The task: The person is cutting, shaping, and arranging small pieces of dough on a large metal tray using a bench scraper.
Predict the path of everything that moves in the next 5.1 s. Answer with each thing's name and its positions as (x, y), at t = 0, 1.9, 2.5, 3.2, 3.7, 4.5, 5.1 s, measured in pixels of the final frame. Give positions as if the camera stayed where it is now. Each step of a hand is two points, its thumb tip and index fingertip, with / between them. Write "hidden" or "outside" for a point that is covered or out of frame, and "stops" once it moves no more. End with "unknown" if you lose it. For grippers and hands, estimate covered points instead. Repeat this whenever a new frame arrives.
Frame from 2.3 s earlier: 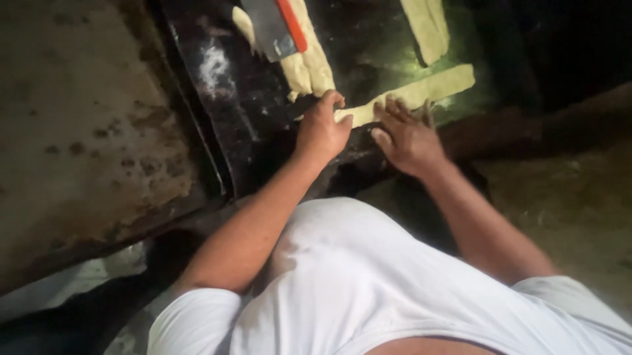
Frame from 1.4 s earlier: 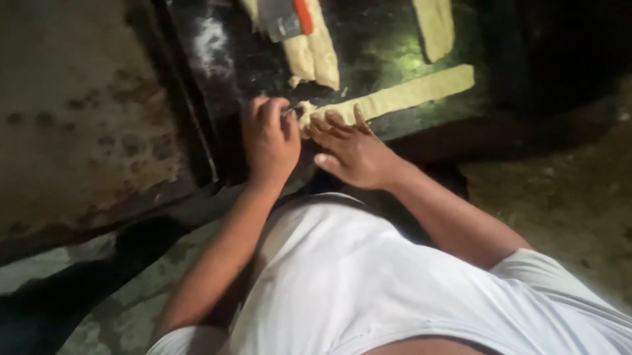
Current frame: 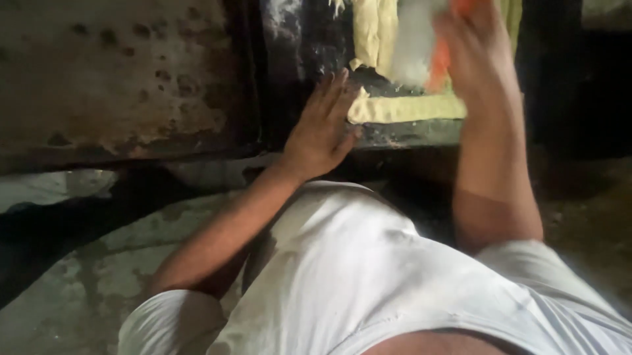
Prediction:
small dough piece: hidden (347, 106) (352, 96) (298, 88) (307, 84) (350, 82) (349, 90)
soft oblong pale lump: (338, 6) (338, 6) (338, 6) (338, 6) (323, 33) (301, 71) (301, 71)
left hand: (359, 134)/(356, 88) (340, 115)/(338, 95) (343, 110)/(343, 95) (303, 100)/(292, 81) (307, 93)/(303, 75) (343, 91)/(350, 74) (348, 89)/(359, 90)
right hand: (453, 52)/outside (431, 6)/(435, 10) (364, 117)/(362, 110) (366, 46)/(362, 47) unknown

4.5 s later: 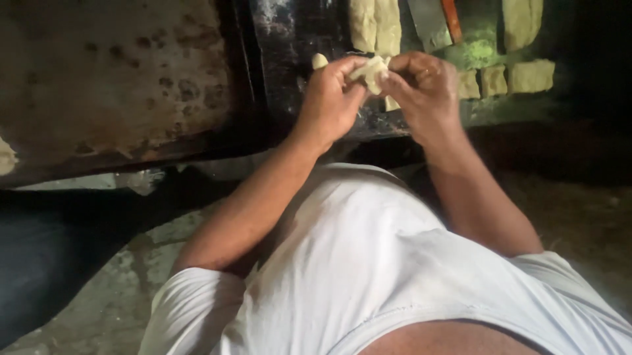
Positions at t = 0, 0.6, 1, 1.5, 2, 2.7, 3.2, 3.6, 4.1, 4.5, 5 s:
small dough piece: (371, 73) (371, 81) (391, 89) (397, 93) (414, 99) outside outside (617, 27) hidden hidden hidden
small dough piece: (391, 103) (391, 103) (391, 103) (391, 103) (391, 103) (391, 103) (391, 103) (391, 103) (391, 103) (391, 103) (433, 109)
left hand: (365, 82)/(371, 65) (370, 80)/(382, 80) (386, 96)/(382, 96) (397, 108)/(408, 86) (401, 105)/(404, 99) (418, 81)/(425, 64) (394, 70)/(398, 62) (384, 69)/(388, 64) (374, 79)/(374, 74) (368, 51)/(367, 42) (394, 116)/(388, 90)
right hand: (380, 83)/(380, 82) (370, 119)/(383, 86) (400, 79)/(397, 73) (393, 110)/(413, 89) (411, 102)/(414, 90) outside outside outside (605, 13)/(605, 11) (581, 32)/(570, 29) (419, 112)/(412, 101)

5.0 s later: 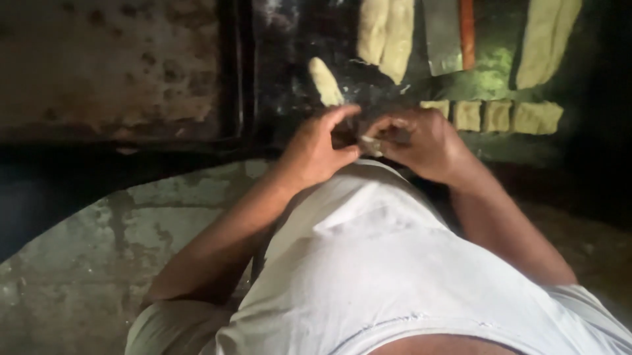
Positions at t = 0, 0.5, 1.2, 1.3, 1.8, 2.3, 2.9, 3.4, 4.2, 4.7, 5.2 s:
small dough piece: (370, 145) (341, 56) (366, 109) (372, 108) (366, 109) (385, 116) (379, 100) (500, 86) outside hidden hidden
left hand: (354, 138)/(352, 112) (346, 64)/(340, 38) (375, 122)/(373, 47) (380, 122)/(376, 48) (366, 106)/(370, 94) (383, 134)/(374, 106) (381, 102)/(385, 84) (403, 100)/(413, 52) (398, 77)/(402, 66) (387, 79)/(390, 69) (356, 48)/(351, 50)
right hand: (381, 138)/(375, 126) (351, 102)/(351, 83) (388, 96)/(387, 83) (386, 100)/(382, 90) (372, 126)/(379, 117) (395, 111)/(400, 111) (388, 127)/(390, 122) (492, 103)/(502, 89) outside outside (536, 52)/(539, 47)

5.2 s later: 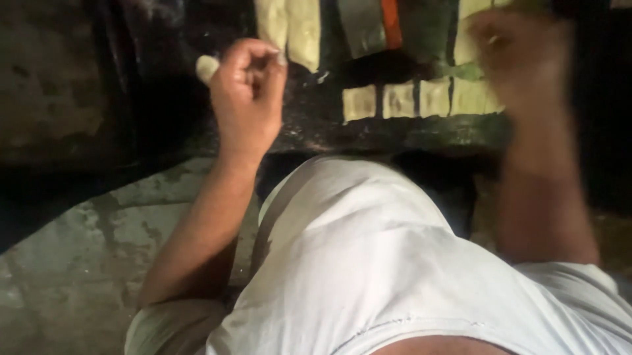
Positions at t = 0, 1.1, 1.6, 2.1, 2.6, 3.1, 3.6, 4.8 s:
small dough piece: (359, 102) (237, 77) (274, 110) (279, 111) (267, 125) (279, 131) (267, 117) (304, 129)
left hand: (280, 59)/(276, 61) (244, 77)/(234, 60) (283, 129)/(241, 54) (281, 106)/(296, 100) (286, 135)/(267, 125) (279, 139)/(259, 147) (271, 127)/(263, 133) (296, 125)/(287, 68)
right hand: (487, 38)/(490, 32) (277, 122)/(274, 111) (295, 93)/(302, 90) (283, 139)/(290, 107) (285, 111)/(286, 88) (300, 108)/(295, 104) (307, 98)/(308, 63) (315, 124)/(311, 90)

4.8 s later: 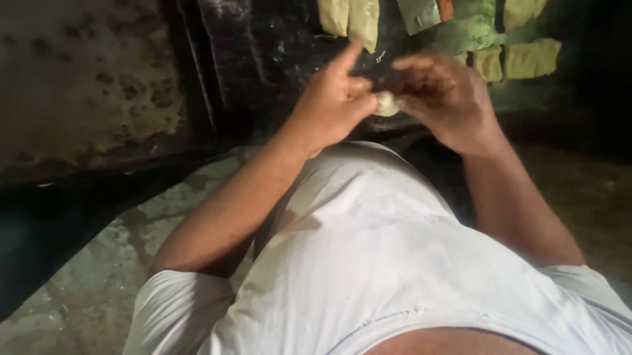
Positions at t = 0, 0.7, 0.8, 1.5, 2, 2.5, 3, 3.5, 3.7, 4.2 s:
small dough piece: (386, 104) (448, 52) (623, 2) outside hidden hidden hidden hidden hidden hidden
small dough piece: (452, 68) (452, 68) (452, 68) (452, 68) (452, 68) (452, 68) (452, 68) (452, 68) (452, 68) (359, 75)
left hand: (372, 102)/(363, 45) (332, 60)/(333, 41) (334, 60)/(336, 44) (347, 51)/(347, 41) (336, 55)/(337, 48) (336, 63)/(336, 59) (342, 65)/(341, 65) (335, 65)/(334, 66) (349, 78)/(347, 77) (357, 92)/(358, 79)
right hand: (396, 99)/(397, 63) (465, 68)/(472, 36) (604, 27)/outside outside outside outside outside unknown

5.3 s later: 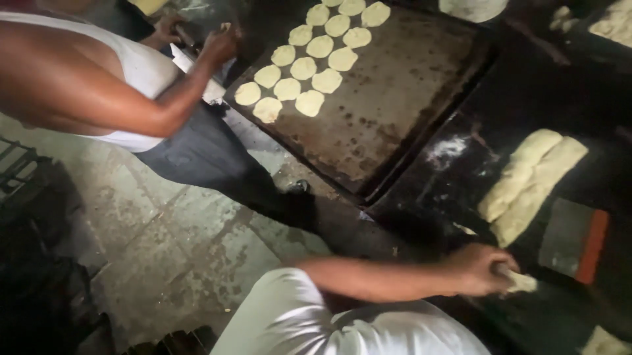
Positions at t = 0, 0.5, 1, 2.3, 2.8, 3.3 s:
small dough piece: (520, 283) (587, 323) outside (600, 331) (592, 312) (560, 328)
left hand: (513, 287)/(514, 271) outside outside (576, 341)/(582, 321) (580, 315)/(585, 311) (544, 309)/(558, 266)

